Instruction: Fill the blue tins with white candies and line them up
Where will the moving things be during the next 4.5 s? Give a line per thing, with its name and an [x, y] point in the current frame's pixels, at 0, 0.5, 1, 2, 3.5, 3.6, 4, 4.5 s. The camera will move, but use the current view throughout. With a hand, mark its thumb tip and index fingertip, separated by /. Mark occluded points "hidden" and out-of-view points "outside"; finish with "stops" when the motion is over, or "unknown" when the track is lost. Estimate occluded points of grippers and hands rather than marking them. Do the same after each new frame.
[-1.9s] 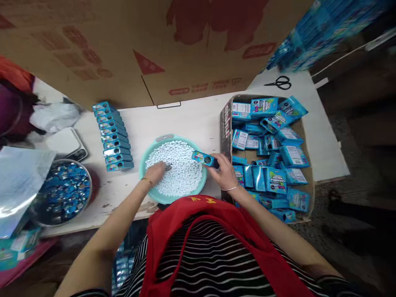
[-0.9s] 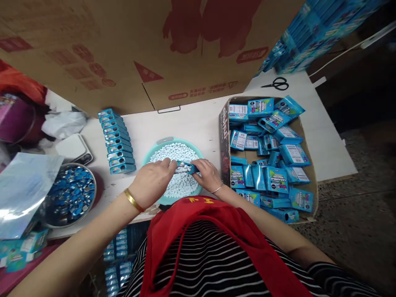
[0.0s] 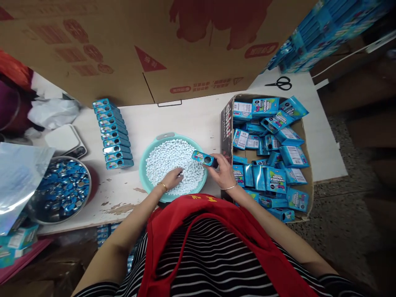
narrow metal scoop: [182, 175] [182, 167] [185, 164] [176, 169] hidden [106, 174] [115, 168] [157, 170]
blue candy tin: [205, 159] [191, 163] [189, 165] [197, 160] hidden [115, 177] [117, 167] [118, 172]
blue candy tin: [240, 139] [240, 139] [240, 139] [240, 139] [238, 131] [236, 131] [257, 131] [214, 179]
left hand: [182, 176]/[184, 173] [170, 174]/[172, 170] [169, 168]/[171, 169] [168, 174]/[171, 168] unknown
right hand: [206, 165]/[207, 157] [199, 169]/[195, 160] [196, 170]/[192, 162] [203, 166]/[201, 158] [229, 134]/[252, 126] [228, 137]/[248, 126] [244, 139]/[261, 124] [220, 163]/[203, 169]

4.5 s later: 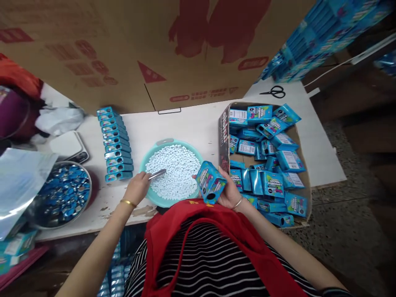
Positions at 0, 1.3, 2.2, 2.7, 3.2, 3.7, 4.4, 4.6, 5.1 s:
narrow metal scoop: [157, 174] [178, 173] [162, 180] [181, 176] [181, 171] [162, 166] [180, 173] [178, 171] [184, 171]
blue candy tin: [210, 182] [194, 170] [199, 164] [202, 164] [188, 170] [198, 164] [202, 161] [191, 166] [188, 170]
left hand: [150, 179]/[152, 177] [167, 177]/[171, 173] [157, 182]/[159, 182] [174, 182]/[175, 177] [169, 176]/[173, 173] [156, 169]/[159, 168] [173, 177]/[175, 172] [170, 176]/[173, 172] [171, 174]/[174, 176]
right hand: [216, 167]/[201, 173] [199, 176]/[196, 167] [200, 171]/[201, 162] [203, 170]/[204, 161] [194, 175]/[189, 166] [202, 169]/[200, 161] [205, 168]/[204, 160] [200, 172]/[195, 163] [195, 175]/[190, 166]

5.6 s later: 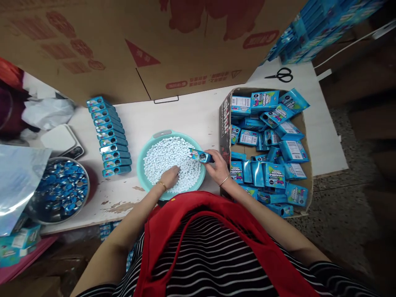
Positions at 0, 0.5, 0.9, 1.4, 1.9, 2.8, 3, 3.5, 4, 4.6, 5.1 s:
narrow metal scoop: [179, 171] [175, 170] [185, 168] [179, 177] [117, 184] [164, 161] [174, 167] [177, 169] [183, 171] [162, 174] [182, 170]
blue candy tin: [200, 156] [193, 160] [187, 166] [177, 180] [119, 188] [119, 179] stops
blue candy tin: [236, 172] [236, 172] [236, 172] [236, 172] [237, 173] [211, 194] [201, 186] [206, 165] [189, 169] [200, 161] [205, 158]
left hand: [176, 176]/[179, 173] [167, 176]/[170, 171] [170, 173]/[180, 164] [174, 190]/[172, 181] [113, 196]/[111, 190] [160, 168]/[165, 165] [170, 173]/[176, 170] [167, 176]/[171, 169] [167, 176]/[177, 165] [158, 176]/[162, 175] [172, 176]/[175, 170]
right hand: [205, 162]/[203, 154] [200, 166]/[196, 158] [192, 170]/[187, 163] [194, 182]/[192, 168] [230, 181]/[224, 164] [217, 190]/[199, 183] [205, 191]/[198, 183] [206, 172]/[206, 163] [195, 173]/[190, 165] [203, 167]/[202, 158] [206, 165]/[207, 156]

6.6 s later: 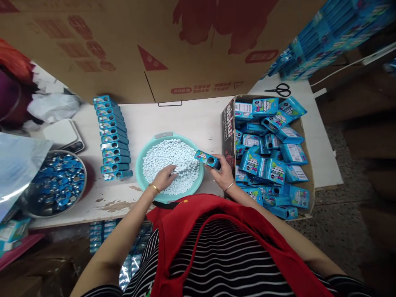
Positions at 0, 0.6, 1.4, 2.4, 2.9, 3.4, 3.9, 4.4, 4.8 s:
narrow metal scoop: [183, 168] [185, 167] [175, 171] [187, 171] [166, 185] [118, 177] [153, 178] [176, 166] [179, 168]
blue candy tin: [207, 159] [190, 166] [198, 161] [188, 169] [170, 190] [122, 181] hidden hidden hidden
blue candy tin: [250, 163] [250, 163] [250, 163] [250, 163] [250, 163] [258, 162] [239, 172] [207, 190] [210, 169]
left hand: [176, 174]/[178, 169] [170, 174]/[176, 168] [172, 174]/[176, 171] [169, 176]/[172, 177] [160, 196]/[160, 188] [112, 187]/[111, 182] [146, 181]/[149, 181] [174, 174]/[179, 170] [172, 173]/[174, 168]
right hand: [208, 166]/[210, 158] [197, 172]/[192, 162] [203, 168]/[200, 159] [194, 174]/[190, 166] [177, 195]/[174, 179] [254, 159]/[262, 149] unknown

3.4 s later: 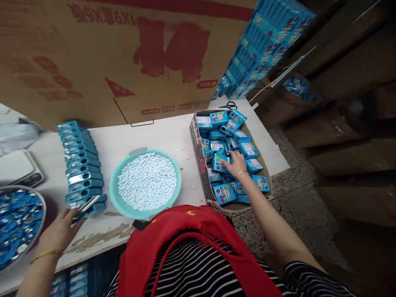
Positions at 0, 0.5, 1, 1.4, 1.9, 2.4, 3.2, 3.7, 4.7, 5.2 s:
narrow metal scoop: [87, 207] [129, 199] [153, 183] [155, 182] [152, 179] [141, 175] [153, 182] [157, 177] [158, 180] [158, 175]
blue candy tin: [220, 163] [205, 175] [181, 194] [181, 177] [162, 179] [165, 177] [175, 171] [162, 179] [180, 169] [164, 178]
left hand: [78, 220]/[77, 215] [121, 203]/[125, 203] [152, 191]/[157, 186] [148, 189]/[150, 184] [141, 184]/[144, 180] [131, 183]/[133, 180] [145, 188]/[147, 183] [144, 182]/[147, 184] [148, 186]/[151, 181] [146, 179]/[151, 178]

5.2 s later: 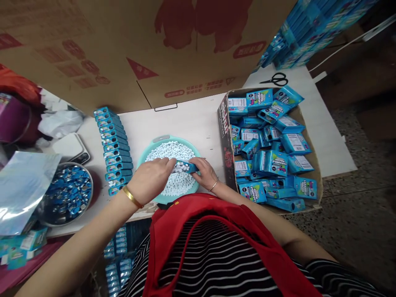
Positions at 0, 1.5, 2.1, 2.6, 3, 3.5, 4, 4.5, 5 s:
narrow metal scoop: [181, 167] [178, 167] [180, 158] [138, 120] [120, 109] [152, 159] [178, 163] [176, 164] [184, 168]
blue candy tin: [187, 167] [190, 164] [183, 166] [143, 122] [120, 114] [124, 110] stops
blue candy tin: [249, 148] [249, 148] [249, 148] [242, 146] [242, 150] [259, 143] [211, 165] [198, 162] [188, 168]
left hand: [169, 170]/[174, 168] [167, 173]/[171, 169] [174, 173]/[177, 156] [137, 128]/[137, 122] [117, 116]/[117, 112] [144, 159]/[147, 159] [175, 169]/[179, 165] [169, 170]/[172, 165] [170, 172]/[173, 174]
right hand: [194, 172]/[187, 163] [196, 170]/[191, 162] [187, 172]/[185, 161] [240, 148]/[237, 141] [239, 145]/[238, 142] [256, 147]/[260, 142] [212, 167]/[213, 161] [202, 168]/[199, 159] [193, 173]/[188, 164]

